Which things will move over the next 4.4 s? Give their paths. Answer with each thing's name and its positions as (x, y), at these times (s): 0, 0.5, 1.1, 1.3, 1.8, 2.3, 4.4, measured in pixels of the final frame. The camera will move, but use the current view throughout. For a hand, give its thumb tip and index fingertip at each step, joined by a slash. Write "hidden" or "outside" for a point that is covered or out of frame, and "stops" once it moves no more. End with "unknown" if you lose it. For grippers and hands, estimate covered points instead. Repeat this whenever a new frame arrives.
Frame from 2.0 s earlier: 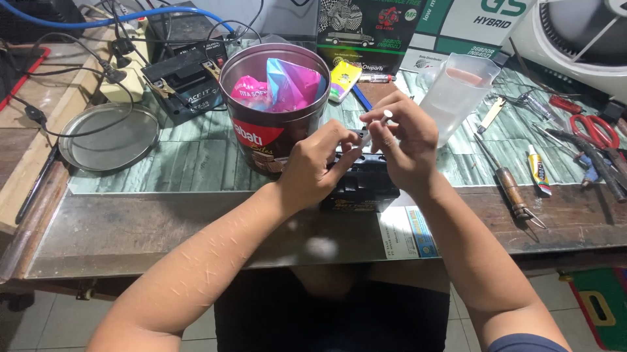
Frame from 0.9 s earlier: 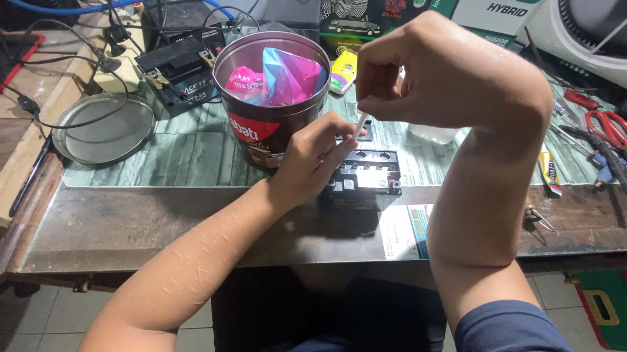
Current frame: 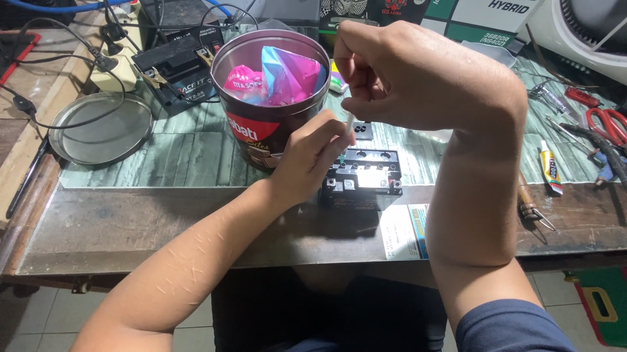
small clear syringe with white plunger and green needle hub: (347, 136) (349, 133) (349, 132) (349, 131) (349, 130) (350, 128) (370, 19)
left hand: (347, 136)/(344, 145) (348, 137)/(349, 145) (348, 140)/(348, 147) (349, 142)/(349, 147) (349, 143)/(350, 148) (349, 143)/(349, 149) (333, 146)/(337, 148)
right hand: (360, 99)/(361, 77) (363, 94)/(361, 65) (352, 82)/(370, 49) (352, 72)/(376, 47) (359, 47)/(392, 39) (353, 40)/(389, 35) outside

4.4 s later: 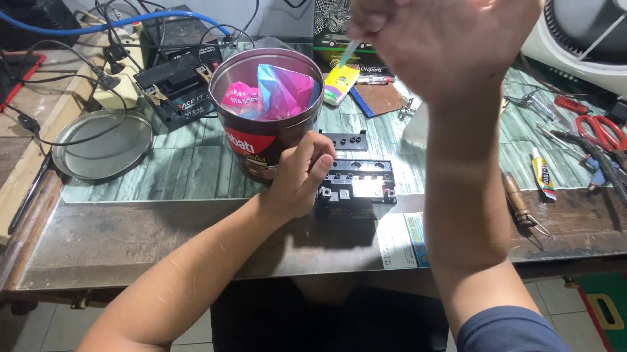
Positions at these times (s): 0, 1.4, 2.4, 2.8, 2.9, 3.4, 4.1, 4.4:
small clear syringe with white plunger and green needle hub: (357, 39) (349, 43) (347, 48) (344, 48) (344, 47) (348, 44) (345, 45) (334, 34)
right hand: outside outside/(378, 43) outside/(370, 47) outside/(365, 40) outside/(365, 37) (406, 0)/(368, 32) (362, 12)/(360, 25) (367, 4)/(357, 19)

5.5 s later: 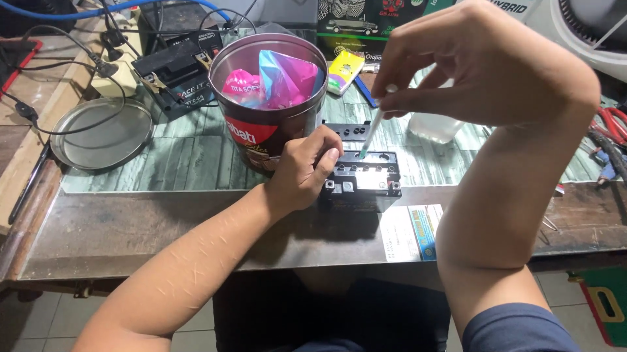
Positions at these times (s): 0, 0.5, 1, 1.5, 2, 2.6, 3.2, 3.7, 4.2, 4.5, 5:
small clear syringe with white plunger and green needle hub: (377, 120) (373, 117) (363, 137) (365, 130) (359, 137) (365, 138) (362, 143) (363, 139) (368, 135) (368, 133) (371, 130)
left hand: (334, 151)/(338, 157) (333, 151)/(338, 156) (340, 151)/(340, 154) (370, 131)/(376, 117) (364, 134)/(359, 141) (372, 136)/(369, 139) (375, 144)/(378, 138) (373, 141)/(364, 145) (373, 139)/(359, 148) (374, 137)/(356, 149) (374, 137)/(360, 153)
right hand: (381, 110)/(384, 98) (377, 106)/(381, 93) (369, 117)/(372, 115) (366, 115)/(376, 111) (368, 112)/(386, 112) (377, 117)/(395, 119) (386, 119)/(401, 123) (380, 119)/(399, 111) (381, 110)/(394, 102) (382, 101)/(398, 98) (387, 89)/(397, 84)

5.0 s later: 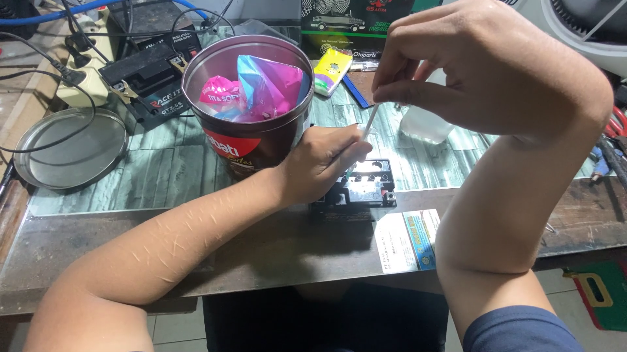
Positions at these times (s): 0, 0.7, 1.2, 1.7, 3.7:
small clear syringe with white plunger and green needle hub: (362, 141) (364, 138) (365, 139) (363, 135) (357, 7)
left hand: (366, 147)/(352, 163) (366, 150)/(362, 160) (367, 152)/(365, 160) (359, 150)/(349, 162) (378, 310)/(395, 298)
right hand: (379, 97)/(389, 91) (392, 70)/(399, 64) (394, 77)/(412, 69) (375, 112)/(392, 88) outside

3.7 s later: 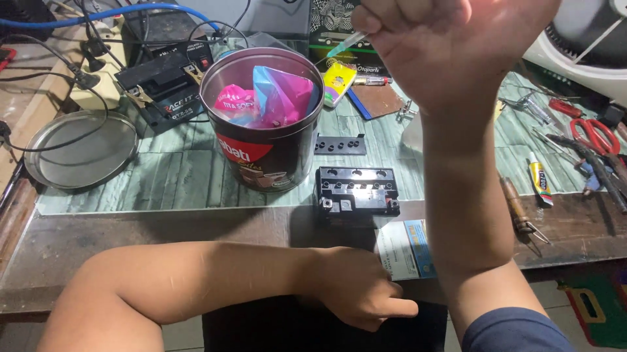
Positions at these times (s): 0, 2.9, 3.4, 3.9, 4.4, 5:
small clear syringe with white plunger and green needle hub: (370, 28) (525, 10) (435, 157) (424, 157) (399, 160) (386, 153)
left hand: (379, 319)/(396, 306) (429, 313)/(461, 310) (424, 308)/(443, 308) (421, 306)/(438, 307) (419, 304)/(439, 308) (371, 134)/(361, 130)
right hand: outside/(453, 5) outside (483, 145)/(444, 141) (460, 139)/(424, 137) (419, 142)/(387, 149) (397, 139)/(371, 136)

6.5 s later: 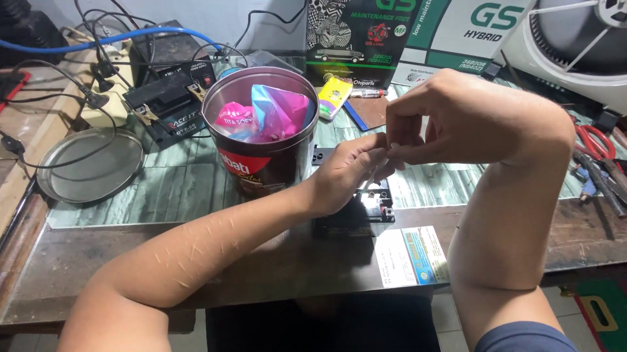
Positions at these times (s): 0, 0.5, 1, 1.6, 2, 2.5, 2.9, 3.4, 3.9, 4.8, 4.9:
small clear syringe with white plunger and green needle hub: (378, 168) (377, 169) (378, 169) (383, 165) (386, 162) (387, 161) (388, 161) (386, 161) (383, 161) (187, 21) (181, 19)
left hand: (382, 148)/(406, 150) (381, 150)/(385, 175) (384, 151)/(387, 177) (383, 149)/(377, 180) (381, 151)/(378, 178) (383, 150)/(379, 181) (383, 150)/(380, 181) (375, 147)/(394, 177) (372, 143)/(412, 140) outside/(174, 26) outside/(165, 20)
right hand: (395, 160)/(406, 153) (387, 160)/(403, 153) (394, 153)/(407, 149) (406, 140)/(415, 134) (404, 135)/(420, 126) (417, 121)/(430, 110) (420, 114)/(435, 105) (409, 116)/(418, 106) (410, 107)/(419, 98) (372, 73)/(381, 105) (347, 98)/(373, 131)

